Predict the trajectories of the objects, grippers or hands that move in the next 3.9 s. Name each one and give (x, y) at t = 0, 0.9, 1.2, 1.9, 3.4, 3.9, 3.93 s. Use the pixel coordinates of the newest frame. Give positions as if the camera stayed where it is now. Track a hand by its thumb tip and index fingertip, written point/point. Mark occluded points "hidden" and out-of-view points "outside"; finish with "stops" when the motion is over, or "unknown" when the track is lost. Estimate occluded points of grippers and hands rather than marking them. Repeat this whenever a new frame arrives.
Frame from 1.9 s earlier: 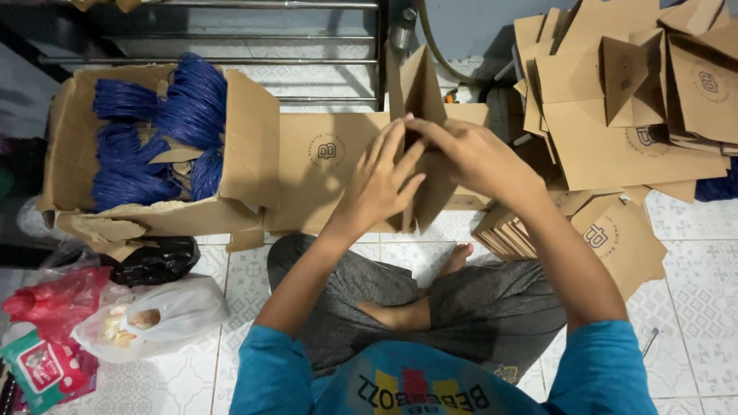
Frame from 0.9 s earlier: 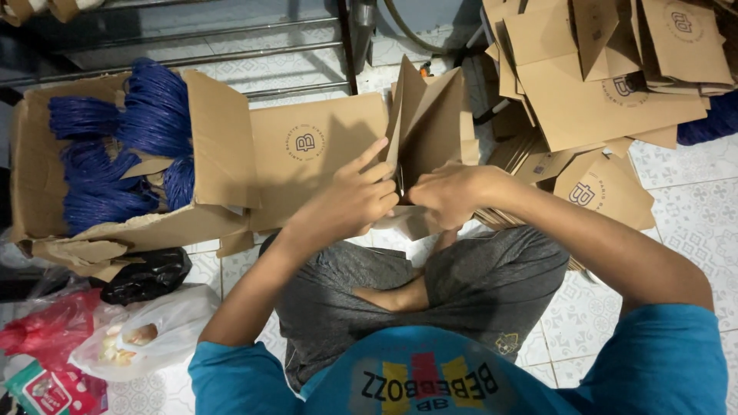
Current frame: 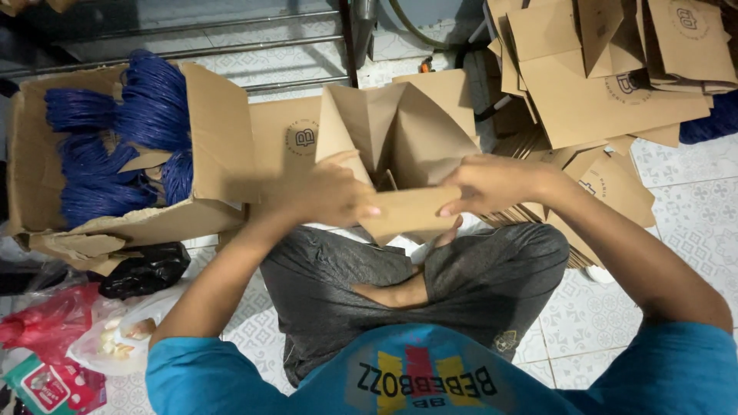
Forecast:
brown paper bag: (398, 161) (387, 138) (389, 136) (388, 134) (400, 129) (407, 133) (407, 132)
left hand: (377, 215)/(368, 212) (372, 196)/(369, 163) (379, 204)/(373, 177) (379, 194)/(379, 186) (407, 213)/(400, 201) (404, 204)/(405, 197) (405, 204)/(405, 198)
right hand: (442, 219)/(453, 207) (403, 197)/(400, 167) (406, 197)/(403, 171) (420, 190)/(421, 181) (429, 190)/(423, 172) stops

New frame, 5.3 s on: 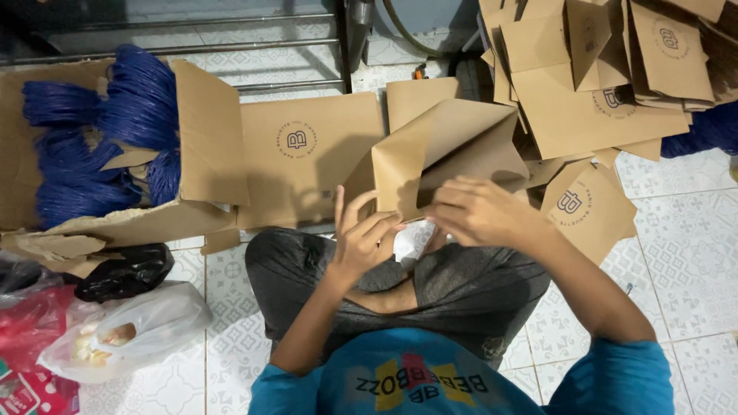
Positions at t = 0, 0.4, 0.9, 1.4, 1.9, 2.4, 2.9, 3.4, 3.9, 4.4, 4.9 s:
brown paper bag: (438, 164) (453, 178) (460, 229) (450, 238) (450, 244) (450, 245) (416, 150) (378, 154) (376, 159) (378, 159) (385, 158)
left hand: (406, 222)/(399, 220) (423, 253)/(406, 241) (441, 284)/(423, 266) (431, 211)/(435, 202) (424, 215)/(431, 210) (423, 213)/(427, 210) (354, 178)/(376, 171) (360, 205)/(352, 184) (354, 205)/(359, 203) (356, 208)/(357, 209) (365, 207)/(368, 209)
right hand: (431, 223)/(442, 222) (453, 238)/(479, 235) (445, 196)/(452, 189) (443, 209)/(452, 204) (439, 210)/(455, 208) (453, 202)/(486, 196) (430, 210)/(436, 199) (417, 187)/(418, 184) (407, 188)/(410, 188) (386, 198)/(382, 196) (392, 199)/(394, 200)

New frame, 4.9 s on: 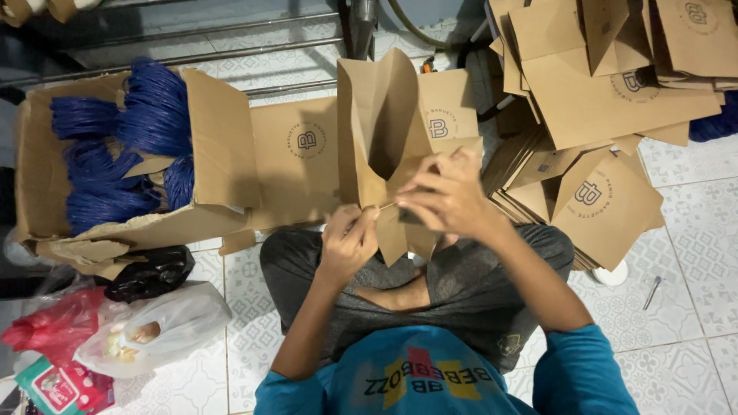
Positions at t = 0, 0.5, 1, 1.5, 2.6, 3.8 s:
brown paper bag: (392, 159) (398, 158) (413, 183) (406, 205) (400, 224) (363, 204)
left hand: (373, 208)/(376, 210) (370, 198)/(352, 177) (407, 233)/(406, 189) (416, 244)/(408, 184) (412, 226)/(422, 208) (393, 240)/(395, 217)
right hand: (399, 200)/(402, 200) (437, 181)/(439, 180) (440, 203)/(445, 198) (435, 215)/(431, 210) (425, 226)/(423, 221) (447, 185)/(435, 191)

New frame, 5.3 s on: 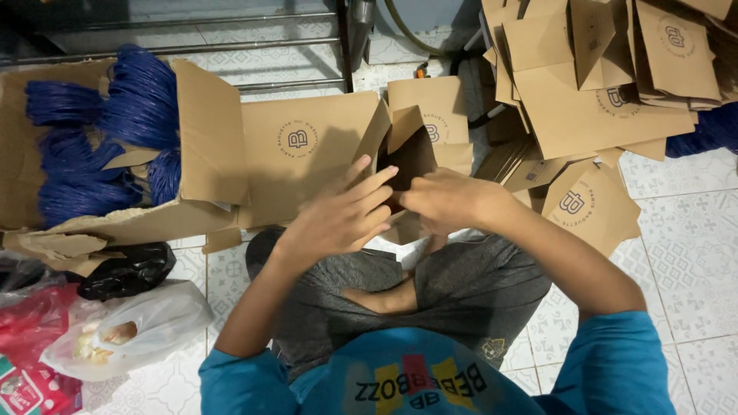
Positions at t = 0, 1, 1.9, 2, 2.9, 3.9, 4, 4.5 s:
brown paper bag: (401, 173) (399, 161) (420, 154) (433, 147) (559, 130) (494, 142) (490, 136) (488, 130)
left hand: (392, 225)/(374, 211) (385, 220)/(377, 193) (389, 176)/(372, 149) (402, 180)/(386, 167) (478, 157)/(459, 96) (457, 180)/(455, 163) (455, 159)/(451, 150) (459, 167)/(454, 147)
right hand: (425, 227)/(423, 220) (424, 193)/(429, 174) (448, 184)/(448, 176) (465, 180)/(460, 171) (598, 165)/(599, 170) (507, 186)/(497, 179) (510, 167)/(502, 157) (482, 184)/(493, 164)

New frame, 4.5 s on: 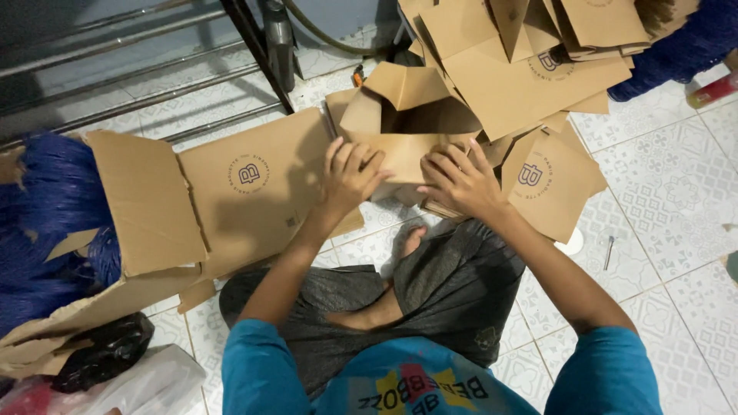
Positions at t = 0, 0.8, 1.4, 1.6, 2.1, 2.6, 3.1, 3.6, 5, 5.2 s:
brown paper bag: (409, 129) (417, 131) (424, 135) (418, 135) (394, 146) (404, 134) (405, 132) (404, 132) (403, 127) (416, 136)
left hand: (392, 172)/(382, 153) (397, 178)/(394, 167) (406, 192)/(402, 189) (392, 195)/(388, 192) (388, 183)/(396, 160) (364, 159)/(388, 154) (373, 160)/(382, 157) (377, 157)/(372, 161) (382, 175)/(370, 161) (400, 187)/(398, 176)
right hand: (418, 184)/(423, 162) (433, 178)/(434, 174) (405, 192)/(407, 189) (418, 195)/(414, 187) (452, 192)/(441, 185) (382, 180)/(389, 165) (378, 171)/(378, 164) (379, 173)/(378, 165) (426, 189)/(420, 188) (421, 187)/(414, 180)

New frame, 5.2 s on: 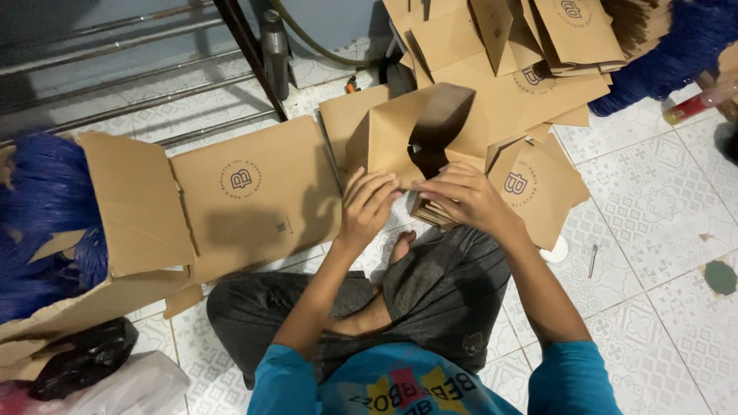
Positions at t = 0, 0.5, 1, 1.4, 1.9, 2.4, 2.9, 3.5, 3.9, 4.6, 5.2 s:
brown paper bag: (417, 144) (421, 144) (420, 139) (425, 169) (398, 192) (355, 215) (341, 220) (342, 223) (338, 228) (335, 229) (347, 228)
left hand: (400, 194)/(400, 182) (395, 182)/(401, 185) (394, 184)/(403, 191) (391, 220)/(346, 161) (382, 243)/(367, 186) (378, 239)/(375, 188) (371, 244)/(370, 192) (371, 238)/(372, 194) (387, 251)/(369, 191) (367, 237)/(369, 201) (365, 224)/(376, 210)
right hand: (422, 193)/(415, 186) (424, 188)/(430, 189) (427, 189)/(431, 192) (482, 188)/(469, 196) (447, 215)/(448, 214) (402, 209)/(402, 200) (396, 214)/(392, 206) (381, 217)/(391, 223) (381, 213)/(404, 231) (383, 247)/(376, 225) (382, 226)/(374, 222)

